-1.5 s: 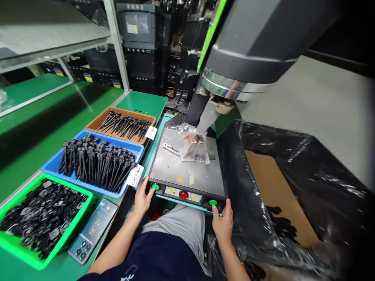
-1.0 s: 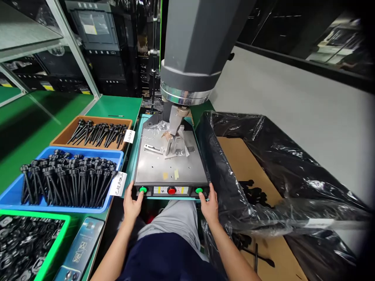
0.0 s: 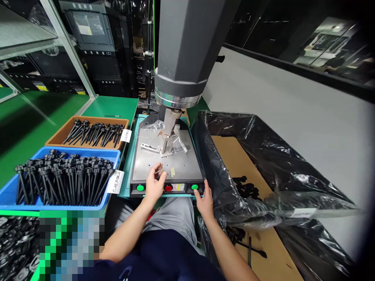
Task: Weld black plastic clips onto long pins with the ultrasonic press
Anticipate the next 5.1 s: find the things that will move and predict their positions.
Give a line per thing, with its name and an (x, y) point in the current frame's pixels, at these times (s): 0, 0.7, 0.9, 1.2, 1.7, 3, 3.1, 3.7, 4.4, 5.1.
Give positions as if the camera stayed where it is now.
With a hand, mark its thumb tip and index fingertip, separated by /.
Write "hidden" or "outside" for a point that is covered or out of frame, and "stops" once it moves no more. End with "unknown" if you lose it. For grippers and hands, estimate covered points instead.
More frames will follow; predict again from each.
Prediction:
long black pin with clip: (168, 137) (168, 137) (168, 137) (168, 137) (172, 134) (176, 172) (170, 169) (84, 190) (75, 193) hidden
left hand: (165, 172)/(161, 164) (174, 148)/(172, 150) (176, 148)/(173, 149) (177, 147)/(172, 148) (170, 143)/(168, 144) (173, 178)/(173, 176) (170, 178)/(171, 176) (102, 192)/(103, 189) (82, 196)/(80, 194) (45, 237)/(44, 236)
right hand: (196, 189)/(205, 180) (176, 172)/(175, 164) (171, 155)/(169, 146) (169, 138)/(171, 129) (167, 132)/(170, 130) (170, 173)/(175, 165) (168, 173)/(170, 164) (152, 184)/(151, 176) (157, 193)/(157, 189) (196, 219)/(192, 219)

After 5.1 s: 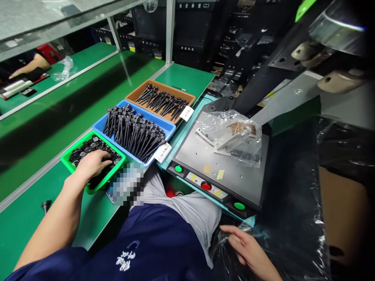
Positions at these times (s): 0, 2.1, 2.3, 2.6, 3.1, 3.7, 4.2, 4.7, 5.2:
long black pin: hidden hidden hidden hidden (266, 249) (225, 194) (228, 191) (224, 189) (223, 188)
black plastic clip: hidden (193, 224) (210, 224) (222, 224) (233, 208) (223, 188) (226, 188) (225, 186) (223, 184)
left hand: (111, 160)/(110, 159) (194, 238)/(197, 224) (213, 241)/(216, 226) (225, 240)/(227, 224) (238, 218)/(238, 207) (224, 193)/(225, 185) (224, 189)/(226, 180) (225, 186)/(226, 178) (224, 185)/(225, 178)

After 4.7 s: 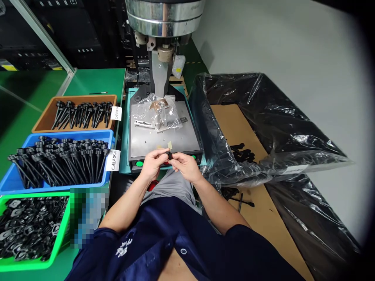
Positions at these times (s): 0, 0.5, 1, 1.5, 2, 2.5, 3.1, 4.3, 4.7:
long black pin: (171, 158) (169, 157) (169, 159) (166, 160) (166, 161) (168, 157) (172, 144) (169, 116) (167, 111)
black plastic clip: (170, 155) (168, 155) (167, 158) (165, 158) (164, 160) (168, 156) (172, 138) (168, 113) (167, 108)
left hand: (168, 156)/(168, 150) (166, 156)/(166, 150) (166, 158)/(166, 153) (164, 162)/(165, 152) (163, 163)/(165, 155) (166, 158)/(167, 153) (146, 124)/(144, 125) (161, 112)/(154, 100) (163, 116)/(151, 98)
right hand: (170, 160)/(168, 158) (169, 161)/(167, 158) (167, 163)/(167, 162) (169, 162)/(166, 158) (168, 164)/(165, 160) (167, 162)/(168, 159) (171, 136)/(170, 138) (165, 118)/(167, 112) (165, 113)/(165, 106)

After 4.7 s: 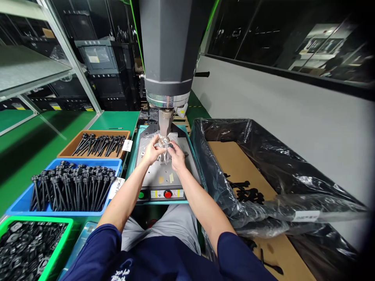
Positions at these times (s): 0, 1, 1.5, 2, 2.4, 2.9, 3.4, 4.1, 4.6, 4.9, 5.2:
long black pin: (171, 147) (167, 142) (165, 143) stops
right hand: (169, 148)/(169, 143) (162, 140)/(164, 136) (169, 139)/(170, 134) (165, 141)/(165, 136) (163, 142)/(164, 138) (170, 142)/(170, 136) (170, 148)/(168, 147) (173, 163)/(172, 162) (196, 186)/(200, 180) (196, 193)/(204, 183) (195, 192)/(204, 183)

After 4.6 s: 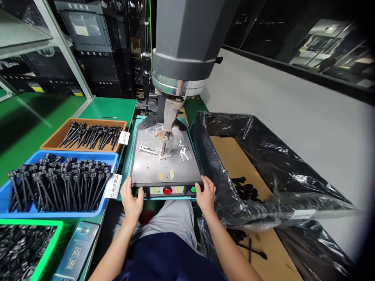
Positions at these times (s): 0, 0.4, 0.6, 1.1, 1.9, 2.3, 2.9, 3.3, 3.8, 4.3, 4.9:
clear plastic film: (166, 143) (166, 143) (166, 143) (166, 143) (166, 143) (166, 142) (163, 142) (159, 139) (159, 142) (158, 146) (158, 146)
long black pin: (168, 136) (168, 136) (168, 136) (168, 136) (168, 136) (168, 136) (169, 138) (169, 136) (168, 166) (165, 186) (154, 178)
black plastic clip: (168, 134) (168, 134) (168, 134) (168, 134) (168, 134) (168, 134) (169, 135) (169, 134) (173, 157) (167, 173) (154, 166)
left hand: (141, 188)/(131, 177) (137, 193)/(130, 183) (138, 192)/(130, 182) (138, 193)/(130, 183) (159, 172)/(156, 164) (173, 152)/(169, 148) (169, 142)/(166, 138) (158, 142)/(154, 134) (153, 150)/(147, 142) (148, 165)/(142, 157) (159, 186)/(157, 183)
right hand: (197, 183)/(200, 176) (196, 189)/(204, 179) (196, 189)/(204, 179) (195, 189)/(205, 180) (197, 189)/(204, 180) (195, 180)/(194, 177) (170, 142)/(172, 134) (167, 135)/(166, 130) (171, 158)/(171, 154) (164, 178)/(164, 169) (154, 177)/(150, 172)

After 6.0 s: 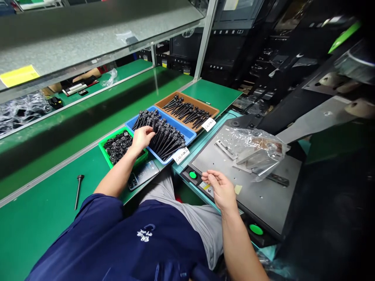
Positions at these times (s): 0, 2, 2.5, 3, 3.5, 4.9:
clear plastic film: (253, 151) (253, 151) (253, 151) (253, 151) (253, 151) (261, 145)
long black pin: hidden outside (238, 195) (231, 189) (229, 189) (243, 175)
black plastic clip: hidden hidden (224, 181) (230, 185) (230, 186) (261, 167)
left hand: (155, 134)/(155, 132) (196, 189)/(195, 187) (221, 181)/(220, 177) (228, 185)/(229, 182) (226, 184)/(227, 182) (241, 149)/(234, 141)
right hand: (210, 174)/(208, 172) outside (237, 200)/(233, 197) (228, 191)/(226, 191) (228, 191)/(225, 193) (263, 167)/(262, 164)

